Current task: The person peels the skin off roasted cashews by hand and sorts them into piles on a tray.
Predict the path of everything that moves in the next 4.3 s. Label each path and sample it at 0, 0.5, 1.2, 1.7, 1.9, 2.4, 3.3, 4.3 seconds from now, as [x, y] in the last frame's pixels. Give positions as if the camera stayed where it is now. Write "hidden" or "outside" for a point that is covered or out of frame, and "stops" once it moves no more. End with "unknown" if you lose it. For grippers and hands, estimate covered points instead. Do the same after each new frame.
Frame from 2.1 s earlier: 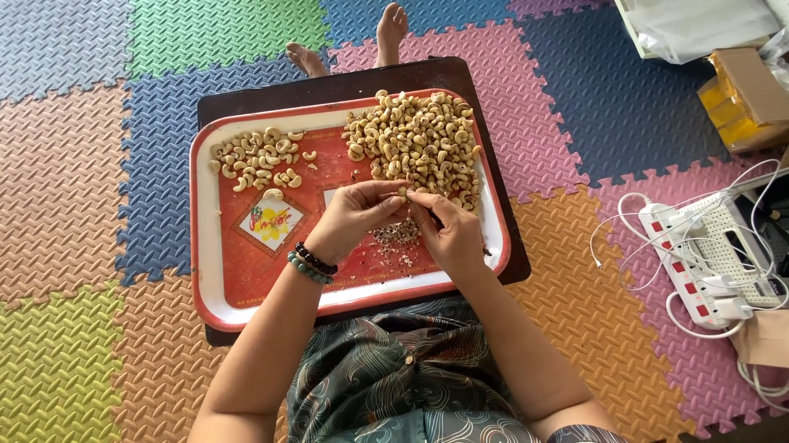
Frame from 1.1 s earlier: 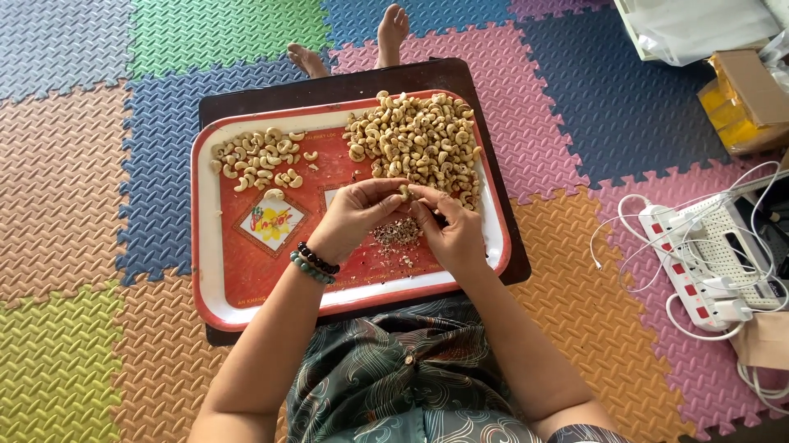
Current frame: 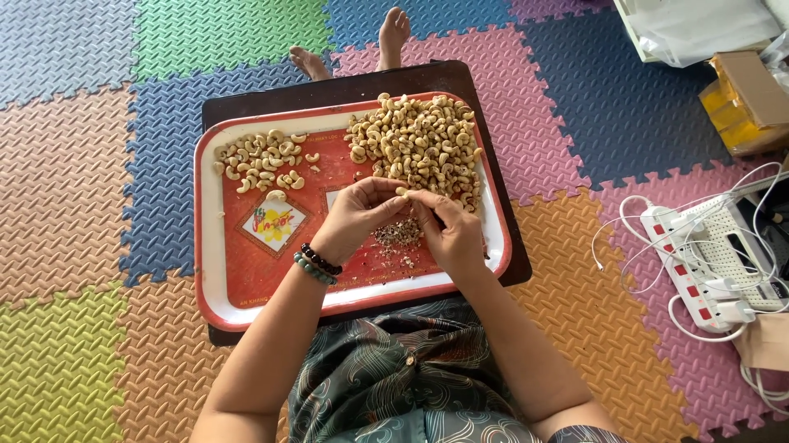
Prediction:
pale whole cashew: [402, 191] [400, 192] [239, 131] stops

